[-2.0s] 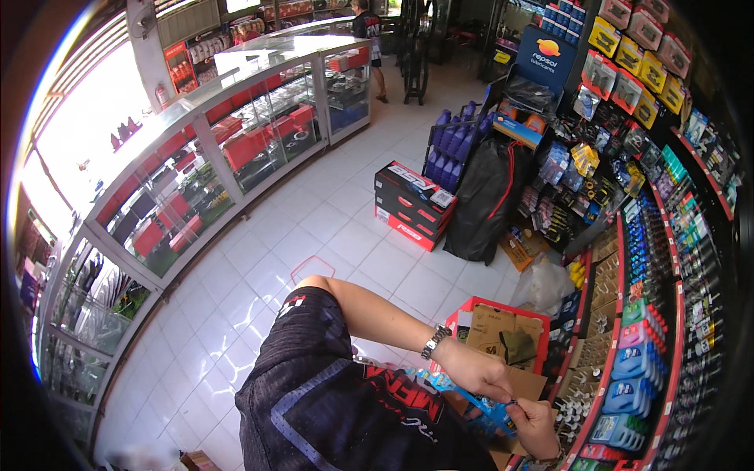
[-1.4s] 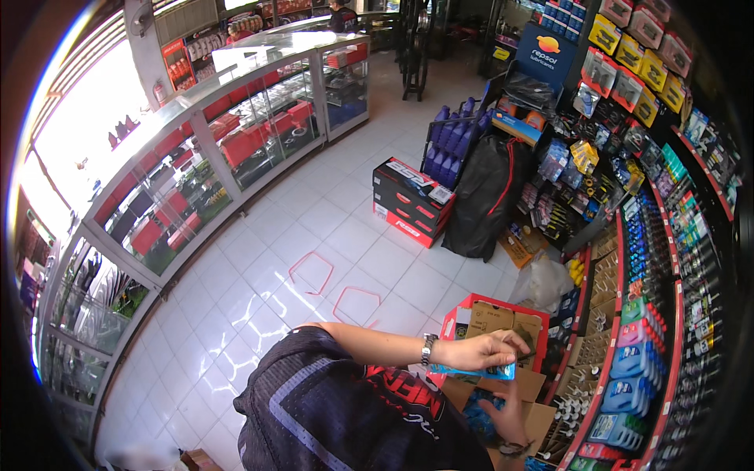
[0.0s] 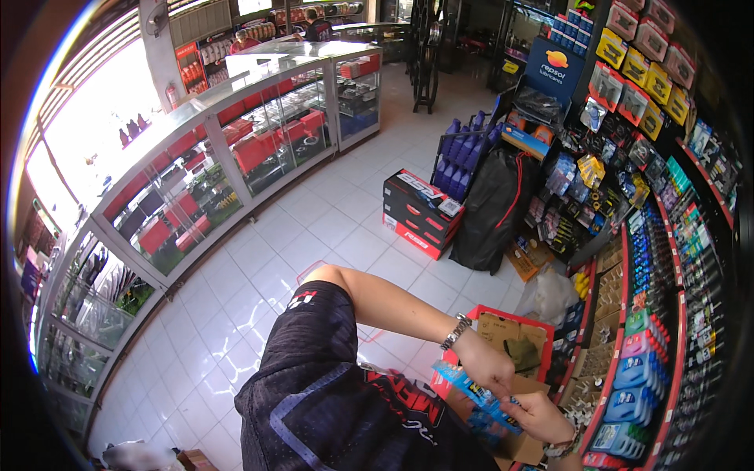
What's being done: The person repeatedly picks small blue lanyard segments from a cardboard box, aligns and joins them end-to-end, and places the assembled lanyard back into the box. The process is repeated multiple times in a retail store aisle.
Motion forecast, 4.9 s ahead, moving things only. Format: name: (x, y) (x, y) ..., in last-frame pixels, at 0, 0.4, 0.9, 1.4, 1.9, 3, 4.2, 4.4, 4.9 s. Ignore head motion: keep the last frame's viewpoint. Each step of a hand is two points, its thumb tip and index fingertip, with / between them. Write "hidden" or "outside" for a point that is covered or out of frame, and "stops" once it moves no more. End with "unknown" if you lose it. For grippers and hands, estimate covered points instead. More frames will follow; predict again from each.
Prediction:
strip of blue sachets: (475, 392) (481, 361) (485, 379) (479, 381) (472, 390) (480, 425) (494, 423) (494, 424) (529, 375)
left hand: (507, 404)/(488, 409) (527, 349)/(512, 368) (509, 372)/(511, 374) (493, 387)/(481, 386) (503, 402)/(482, 406) (494, 426)/(481, 421) (498, 423)/(490, 414) (502, 420)/(494, 411) (555, 355)/(536, 370)
right hand: (500, 410)/(497, 416) (560, 408)/(552, 406) (487, 391)/(501, 372) (519, 385)/(511, 385) (509, 404)/(506, 409) (487, 431)/(483, 436) (513, 432)/(501, 430) (502, 427)/(491, 432) (549, 444)/(532, 447)

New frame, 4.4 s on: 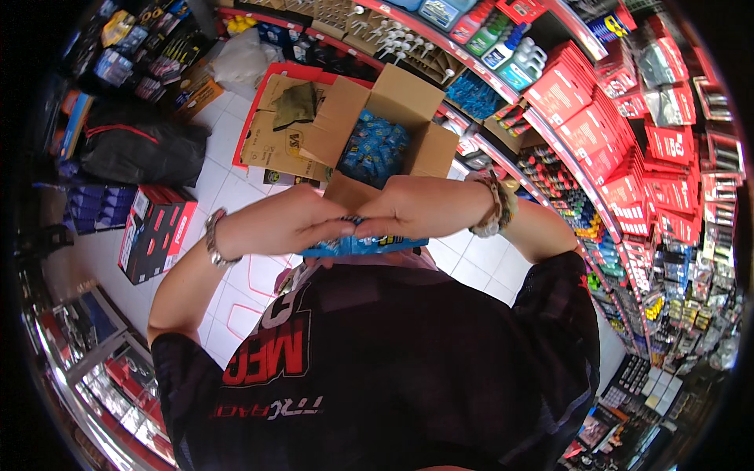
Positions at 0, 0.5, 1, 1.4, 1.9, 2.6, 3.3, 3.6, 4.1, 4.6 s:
strip of blue sachets: (359, 245) (275, 203) (325, 158) (343, 212) (348, 250) (304, 193) (340, 218) (352, 255) (297, 208) (327, 188)
left hand: (352, 237)/(338, 239) (243, 156)/(271, 182) (325, 147)/(340, 138) (345, 210)/(341, 214) (343, 234)/(334, 236) (299, 168)/(314, 157) (344, 217)/(353, 212) (347, 243)/(339, 245) (280, 200)/(307, 206) (317, 207)/(327, 208)
right hand: (364, 242)/(373, 238) (417, 155)/(415, 177) (324, 168)/(318, 150) (383, 144)/(359, 165) (362, 244)/(369, 237) (349, 162)/(345, 128) (363, 198)/(363, 203) (357, 244)/(366, 241) (358, 171)/(357, 136) (350, 144)/(332, 157)

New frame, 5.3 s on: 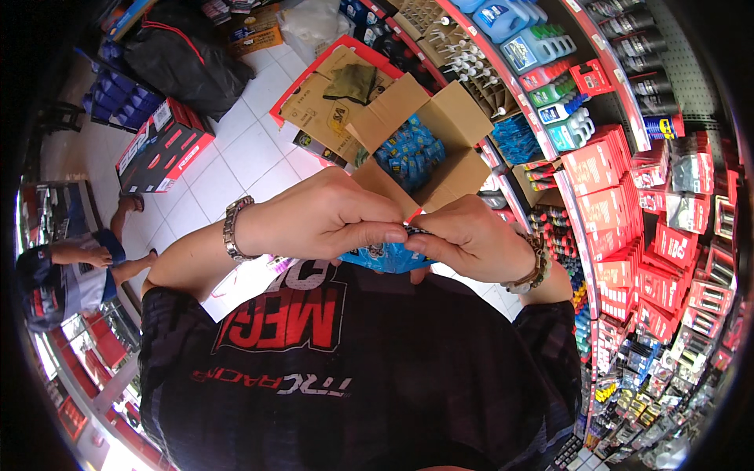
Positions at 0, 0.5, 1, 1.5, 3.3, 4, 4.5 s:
strip of blue sachets: (384, 256) (375, 165) (362, 202) (369, 216) (400, 236) (377, 177) (392, 145)
small blue sachet: hidden hidden hidden hidden hidden (440, 249) (456, 210)
left hand: (392, 230)/(382, 233) (380, 140)/(398, 140) (392, 201)/(380, 196) (399, 205)/(388, 211) (388, 242)/(381, 241) (381, 185)/(384, 172) (399, 150)/(389, 142)
right hand: (414, 241)/(416, 251) (398, 179)/(401, 144) (451, 166)/(420, 171) (408, 198)/(411, 198) (402, 248)/(397, 240) (432, 243)/(438, 237) (457, 209)/(459, 203)

